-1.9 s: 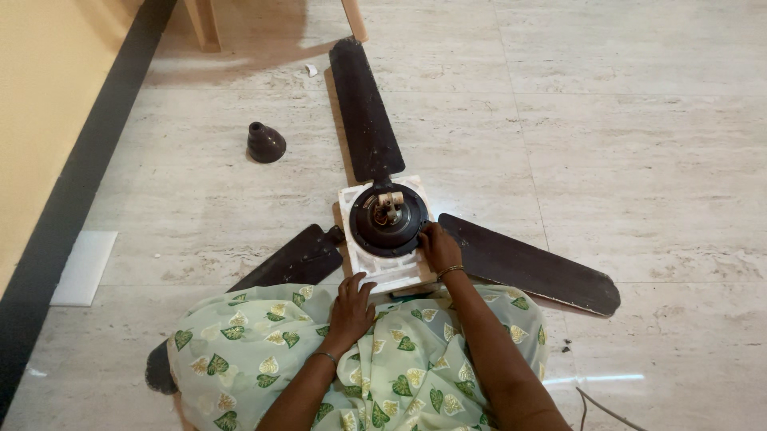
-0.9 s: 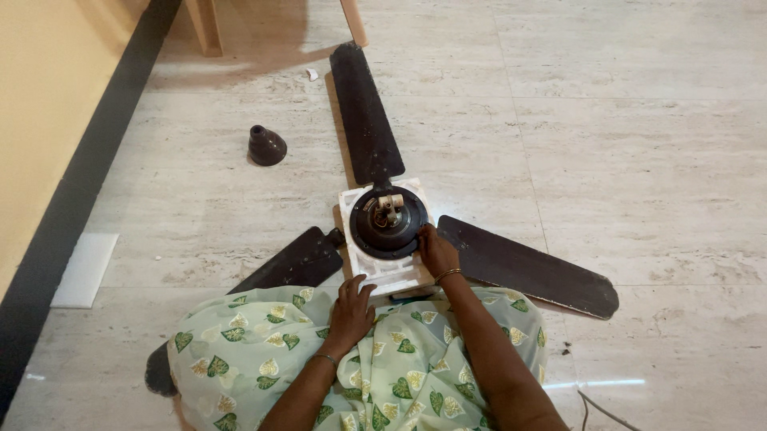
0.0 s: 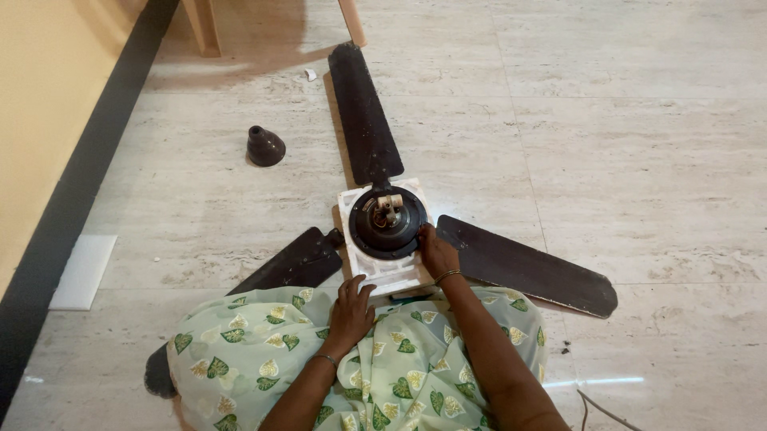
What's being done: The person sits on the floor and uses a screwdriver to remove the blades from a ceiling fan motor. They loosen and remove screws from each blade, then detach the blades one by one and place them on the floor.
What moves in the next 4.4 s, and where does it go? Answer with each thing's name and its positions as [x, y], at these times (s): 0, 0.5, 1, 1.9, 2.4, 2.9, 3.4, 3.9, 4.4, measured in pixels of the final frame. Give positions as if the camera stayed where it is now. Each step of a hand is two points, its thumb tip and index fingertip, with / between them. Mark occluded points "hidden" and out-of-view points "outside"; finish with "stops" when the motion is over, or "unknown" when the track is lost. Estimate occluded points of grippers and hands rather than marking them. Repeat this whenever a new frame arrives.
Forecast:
dark brown fan blade: [282, 275] [282, 275] [282, 275] [282, 275] [263, 284] [220, 286] [117, 373] stops
dark brown fan blade with gold ornament: [526, 269] [526, 269] [526, 269] [526, 269] [526, 269] [526, 269] [505, 275] [524, 265] [585, 272]
left hand: [372, 309]/[372, 287] [371, 310]/[371, 287] [373, 310]/[371, 287] [370, 311]/[368, 285] [347, 280]/[327, 268] [320, 265]/[295, 253] [269, 257]/[238, 252] [323, 261]/[304, 235] [423, 303]/[389, 244]
right hand: [421, 237]/[424, 230] [450, 228]/[450, 226] [472, 253]/[474, 245] [553, 345]/[549, 342] [552, 340]/[550, 336] [511, 284]/[520, 277] [474, 280]/[484, 247] [511, 254]/[500, 242] [543, 252]/[556, 243]

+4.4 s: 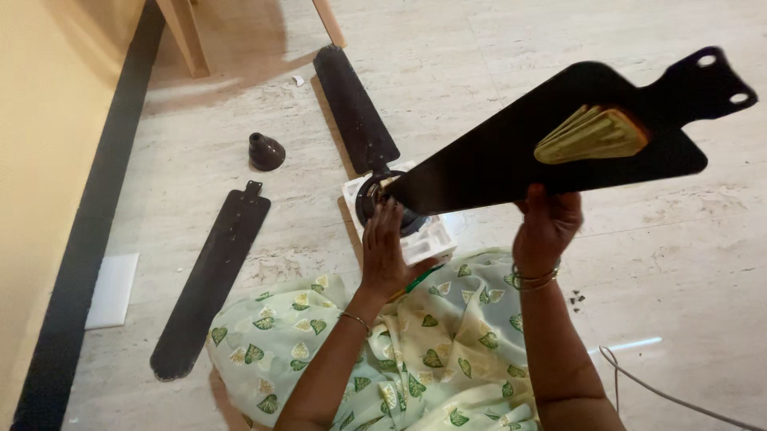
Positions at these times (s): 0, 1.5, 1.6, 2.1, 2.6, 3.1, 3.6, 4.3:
dark brown fan blade with gold ornament: [557, 141] [195, 264] [196, 260] [195, 273] [218, 293] stops
dark brown fan blade: [354, 110] [354, 110] [351, 107] [330, 125] [316, 157] [316, 163] [339, 181] [367, 217]
round black fan motor: [378, 199] [378, 199] [387, 199] [402, 201] [431, 192] [435, 187] [467, 190] [505, 207]
white foam block: [422, 242] [412, 244] [411, 242] [441, 231] [476, 201] [480, 191] [510, 191] [549, 201]
dark brown cone-shaped fan canopy: [266, 152] [266, 152] [266, 152] [266, 152] [266, 152] [266, 152] [266, 152] [262, 239]
left hand: [435, 262]/[396, 210] [238, 300]/[186, 264] [239, 299]/[187, 266] [235, 291]/[193, 266] [304, 276]/[281, 248] [327, 282]/[312, 257] [324, 284]/[308, 261] [305, 254]/[299, 253]
right hand: [536, 188]/[546, 178] [368, 271]/[362, 243] [373, 267]/[360, 240] [409, 262]/[401, 249] [467, 240]/[453, 229] [464, 236]/[460, 224] [508, 234]/[498, 225] [543, 233]/[554, 231]

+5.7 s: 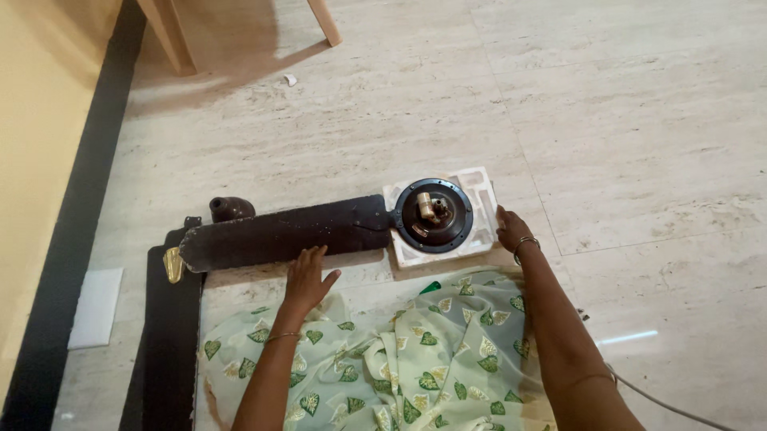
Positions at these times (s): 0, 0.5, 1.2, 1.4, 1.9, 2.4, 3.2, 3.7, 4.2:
green and yellow screwdriver: [429, 289] [402, 318] [382, 289] [365, 273] [354, 261] [340, 262] [337, 283] [330, 281] [356, 243]
left hand: [337, 273]/[322, 247] [379, 322]/[368, 298] [406, 334]/[399, 317] [404, 330]/[398, 316] stops
right hand: [498, 230]/[498, 204] [422, 291]/[417, 288] [423, 246]/[429, 234] [420, 223]/[428, 210] [411, 217]/[417, 203] [400, 225]/[400, 215] [381, 278]/[371, 269] [381, 258]/[382, 249] [389, 208]/[403, 203]

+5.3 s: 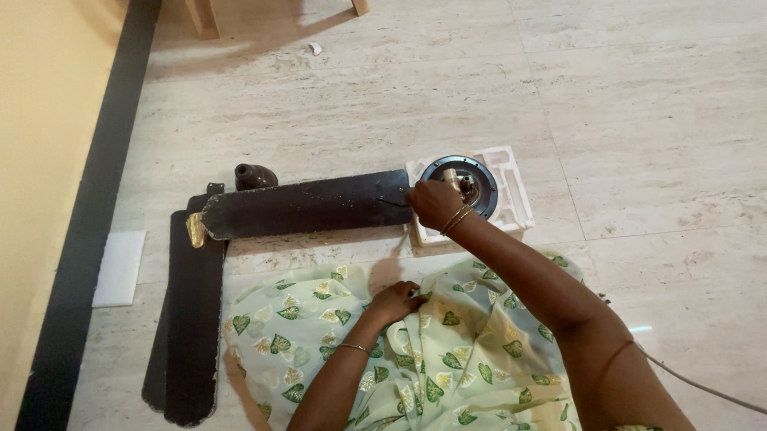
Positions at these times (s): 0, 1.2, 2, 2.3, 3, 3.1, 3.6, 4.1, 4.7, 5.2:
green and yellow screwdriver: hidden hidden hidden hidden [423, 195] [424, 192] [429, 176] [427, 177] [413, 186] [413, 193]
left hand: [425, 298]/[416, 289] [424, 298]/[415, 286] [403, 262]/[394, 252] [351, 239]/[341, 238] [332, 231]/[336, 226] stops
right hand: [423, 207]/[422, 205] [421, 186]/[424, 174] [425, 184]/[417, 175] [429, 179]/[426, 168] [425, 184]/[424, 180] [428, 188]/[425, 183] [436, 170]/[433, 168] [434, 172]/[430, 169] [420, 175]/[412, 171] [413, 172]/[413, 169]

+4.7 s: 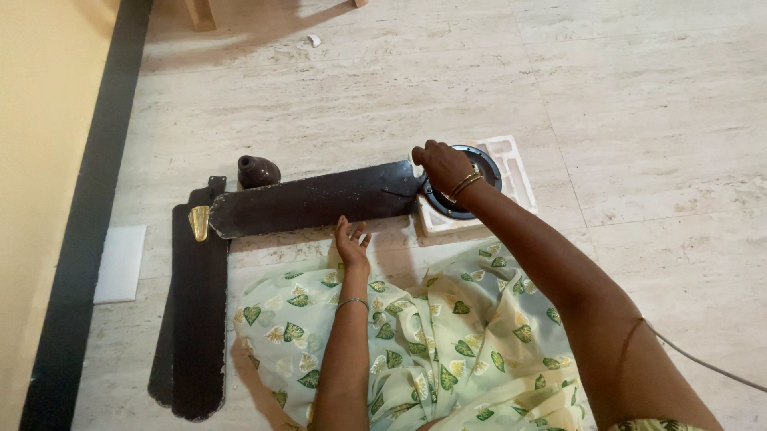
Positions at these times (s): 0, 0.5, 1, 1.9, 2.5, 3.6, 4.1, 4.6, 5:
green and yellow screwdriver: [424, 175] [423, 182] [426, 178] hidden hidden hidden hidden [449, 184] [508, 186]
left hand: [343, 222]/[341, 216] [340, 225]/[340, 219] [341, 225]/[341, 220] [342, 225]/[342, 221] [343, 225]/[343, 220] [343, 225]/[343, 222] [343, 225]/[343, 221] [358, 228]/[355, 222] [410, 230]/[408, 220]
right hand: [431, 163]/[423, 159] [423, 161]/[423, 158] [429, 150]/[435, 149] [410, 159]/[421, 154] [417, 159]/[420, 148] [426, 149]/[429, 145] [428, 164]/[426, 153] [463, 190]/[459, 181] [505, 201]/[514, 199]

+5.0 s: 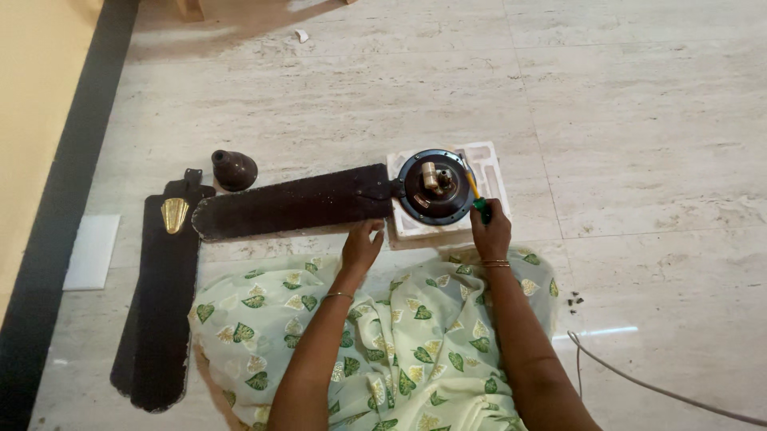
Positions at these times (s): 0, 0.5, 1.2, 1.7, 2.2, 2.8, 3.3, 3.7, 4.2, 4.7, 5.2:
green and yellow screwdriver: [476, 194] [501, 187] [492, 187] [491, 187] stops
left hand: [381, 233]/[379, 223] [403, 195]/[405, 190] [412, 195]/[408, 191] [408, 193]/[407, 190] [402, 199]/[404, 191] [408, 195]/[404, 189] stops
right hand: [472, 208]/[482, 207] [489, 199]/[492, 204] [484, 199]/[487, 204] stops

